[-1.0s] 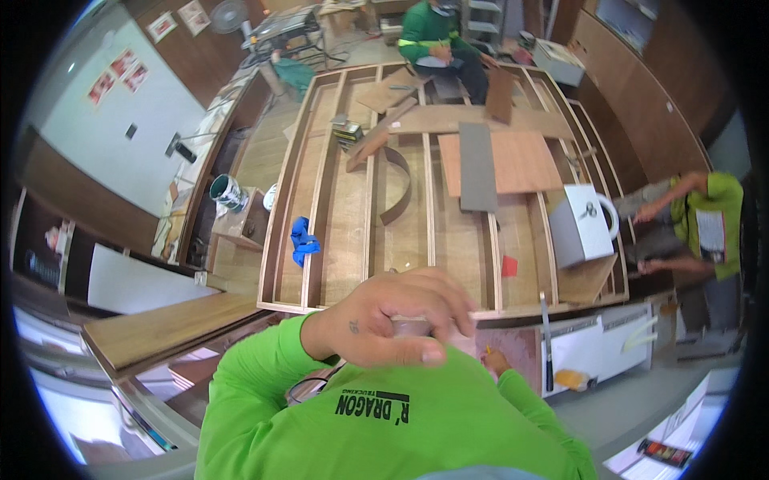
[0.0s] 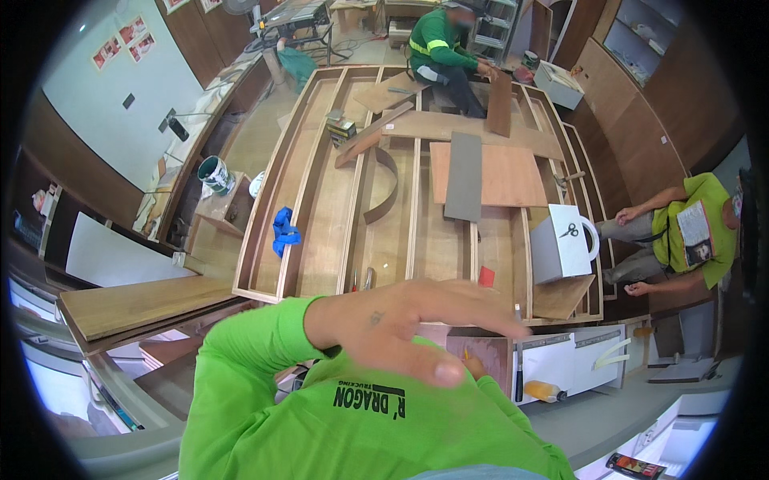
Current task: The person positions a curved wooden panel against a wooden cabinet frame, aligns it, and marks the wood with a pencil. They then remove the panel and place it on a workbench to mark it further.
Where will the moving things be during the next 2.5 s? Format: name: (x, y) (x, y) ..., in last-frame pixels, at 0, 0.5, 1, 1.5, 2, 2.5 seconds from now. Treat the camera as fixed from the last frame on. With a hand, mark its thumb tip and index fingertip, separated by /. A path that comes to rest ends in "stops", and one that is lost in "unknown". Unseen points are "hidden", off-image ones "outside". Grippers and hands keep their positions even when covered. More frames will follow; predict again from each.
yellow pencil: (466, 353) (472, 350) (474, 352) (466, 335) (473, 333) (437, 326)
left hand: (449, 388)/(509, 343) (411, 353)/(428, 342) (330, 294)/(326, 291) (287, 285)/(286, 287) (281, 309)/(277, 312) (274, 313)/(277, 310)
right hand: (460, 357)/(458, 361) (465, 356)/(463, 361) (465, 356)/(466, 358) (458, 343)/(455, 345) (460, 343)/(458, 347) (429, 330)/(431, 339)

